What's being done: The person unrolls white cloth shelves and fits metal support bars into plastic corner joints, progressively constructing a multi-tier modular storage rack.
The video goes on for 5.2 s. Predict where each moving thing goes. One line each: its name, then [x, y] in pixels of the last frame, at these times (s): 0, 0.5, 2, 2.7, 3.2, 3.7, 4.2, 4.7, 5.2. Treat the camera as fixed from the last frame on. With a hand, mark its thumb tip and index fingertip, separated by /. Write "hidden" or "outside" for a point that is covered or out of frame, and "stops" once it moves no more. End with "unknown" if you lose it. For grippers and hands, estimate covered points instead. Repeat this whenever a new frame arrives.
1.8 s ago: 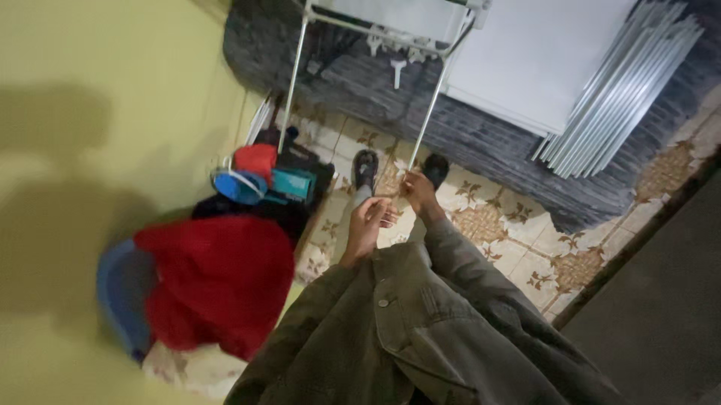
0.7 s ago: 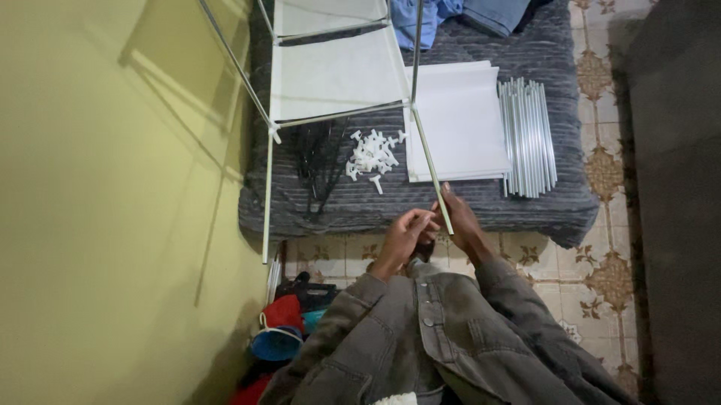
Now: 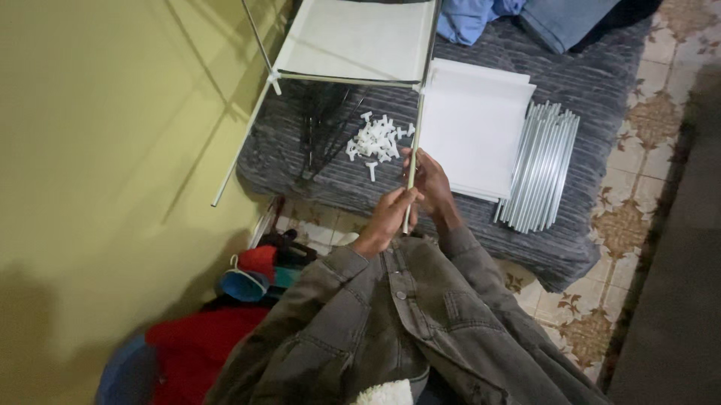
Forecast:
white cloth shelf rack with metal frame: [355, 28] [361, 29] [378, 14] [358, 35] [357, 55] [311, 60] [341, 75] stops
silver metal rod: [413, 164] [416, 160] [414, 178] [408, 186] [379, 197] [344, 168] [333, 174] [379, 194] [441, 217]
left hand: [412, 190]/[422, 199] [415, 188]/[420, 203] [405, 202]/[408, 222] [400, 209]/[405, 230] [370, 221]/[377, 240] [334, 190]/[339, 209] [327, 195]/[331, 211] [372, 205]/[376, 216] [421, 227]/[436, 240]
right hand: [420, 151]/[403, 155] [422, 141]/[407, 140] [432, 101]/[430, 104] [429, 101]/[416, 105] [430, 110]/[427, 114] [390, 143]/[383, 140] [404, 146]/[397, 142] [401, 178]/[391, 176] [467, 205]/[465, 195]

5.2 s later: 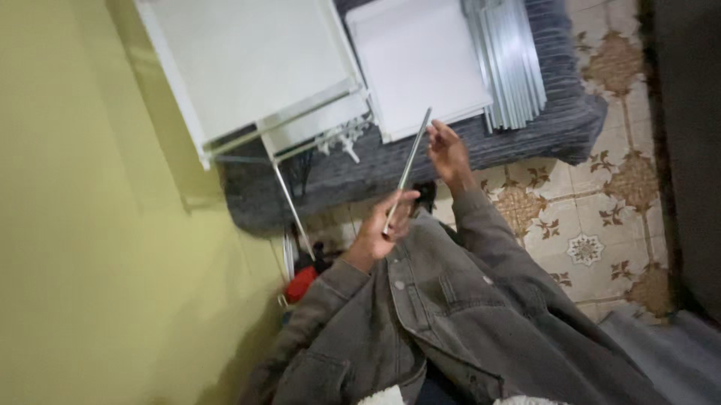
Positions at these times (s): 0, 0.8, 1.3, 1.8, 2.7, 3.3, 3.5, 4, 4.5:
silver metal rod: [408, 171] [401, 201] [400, 185] [398, 178] [521, 155] [704, 92] outside outside outside
left hand: [394, 192]/[417, 194] [367, 201]/[388, 198] [360, 183]/[373, 172] [378, 180]/[389, 169] [532, 221]/[530, 220] [689, 188]/[676, 191] outside outside outside
right hand: [440, 133]/[433, 123] [455, 191]/[457, 177] [471, 197]/[475, 192] [473, 205]/[464, 199] [542, 250]/[533, 245] [692, 214]/[680, 208] outside outside outside

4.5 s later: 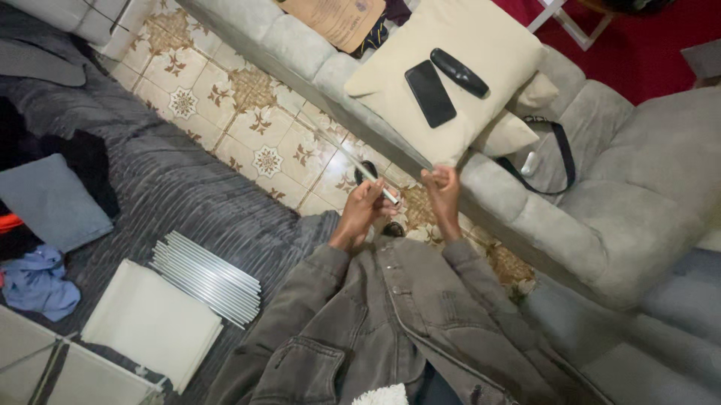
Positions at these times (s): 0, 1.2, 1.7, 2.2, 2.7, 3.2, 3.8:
silver metal rod: [355, 161] [403, 16] [408, 12] [407, 12] [409, 14] [409, 16] [418, 69]
left hand: [379, 179]/[386, 190] [411, 42]/[423, 51] [420, 37]/[432, 43] [421, 35]/[433, 43] [421, 36]/[434, 44] [422, 36]/[435, 44] [442, 86]/[453, 86]
right hand: [425, 173]/[435, 167] [446, 67]/[476, 35] [460, 59]/[479, 26] [458, 56]/[476, 25] [458, 57]/[474, 25] [461, 49]/[477, 16] [446, 74]/[449, 77]

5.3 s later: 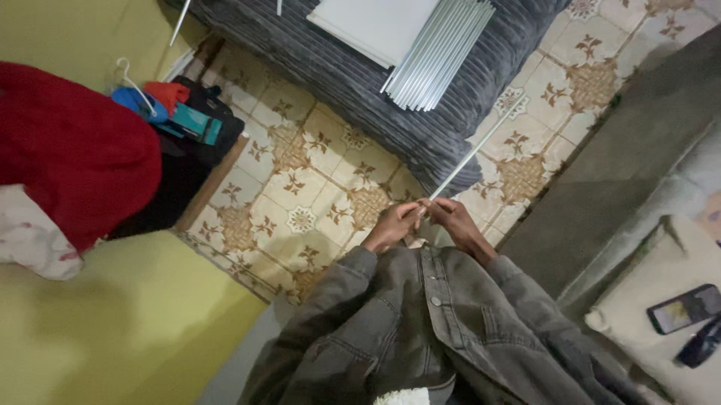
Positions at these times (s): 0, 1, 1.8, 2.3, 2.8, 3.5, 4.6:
silver metal rod: [475, 150] [492, 41] hidden hidden hidden hidden hidden
left hand: [422, 210]/[422, 220] [476, 121]/[470, 127] [462, 98]/[462, 104] [390, 93]/[398, 98] [298, 108]/[312, 108] [271, 105]/[285, 104] outside
right hand: [429, 205]/[420, 205] [465, 92]/[466, 99] [474, 70]/[472, 76] [445, 109]/[440, 117] [396, 101]/[387, 104] [350, 62]/[340, 70] outside

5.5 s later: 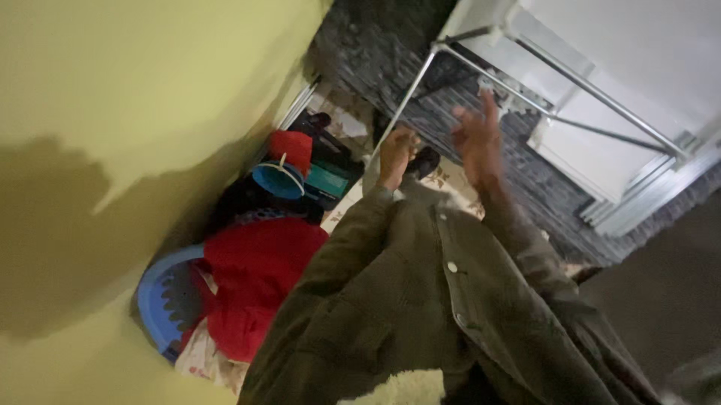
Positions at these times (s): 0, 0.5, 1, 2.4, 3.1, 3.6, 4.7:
white cloth shelf rack with metal frame: [597, 56] [576, 64] [569, 51] outside outside [661, 56] [664, 83]
silver metal rod: [402, 105] [396, 101] [404, 90] [563, 168] [541, 210] [490, 199] [476, 194]
left hand: [408, 138]/[411, 134] [371, 138]/[367, 148] [382, 146]/[382, 144] [632, 191]/[618, 190] [627, 141]/[624, 152] [538, 111]/[544, 125] [529, 107]/[527, 122]
right hand: [467, 117]/[485, 89] [430, 134]/[435, 120] [454, 143]/[447, 133] [681, 210]/[661, 187] [662, 250]/[650, 228] [585, 271]/[574, 249] [555, 273]/[545, 249]

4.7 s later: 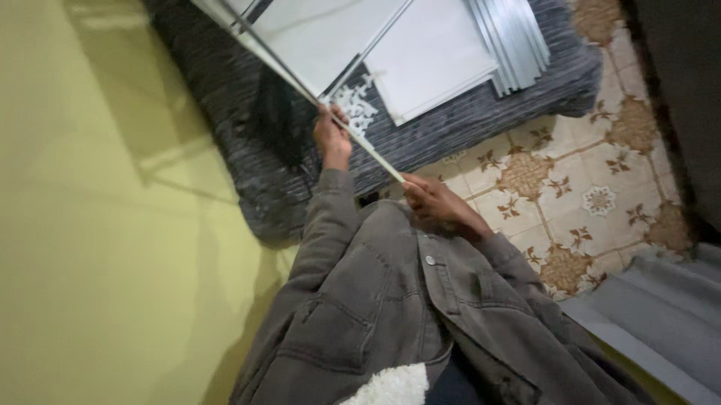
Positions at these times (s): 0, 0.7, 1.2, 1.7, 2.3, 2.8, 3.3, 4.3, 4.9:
white cloth shelf rack with metal frame: [315, 28] [286, 63] [310, 64] outside stops
silver metal rod: [389, 169] [412, 124] [416, 128] [434, 138] [441, 146] [446, 146] [472, 139] [496, 99] [526, 37]
left hand: [320, 107]/[333, 113] [292, 147]/[303, 147] [326, 149]/[340, 149] [423, 155]/[436, 159] [444, 157]/[445, 167] [446, 148]/[452, 154] [479, 149]/[484, 154] [489, 110]/[500, 118] [497, 69]/[504, 71]
right hand: [406, 191]/[390, 182] [427, 174]/[430, 150] [426, 171]/[428, 160] [437, 160]/[426, 158] [447, 171]/[434, 173] [487, 184]/[474, 177] [528, 207]/[517, 204] [501, 171]/[501, 177] [537, 104]/[535, 109]

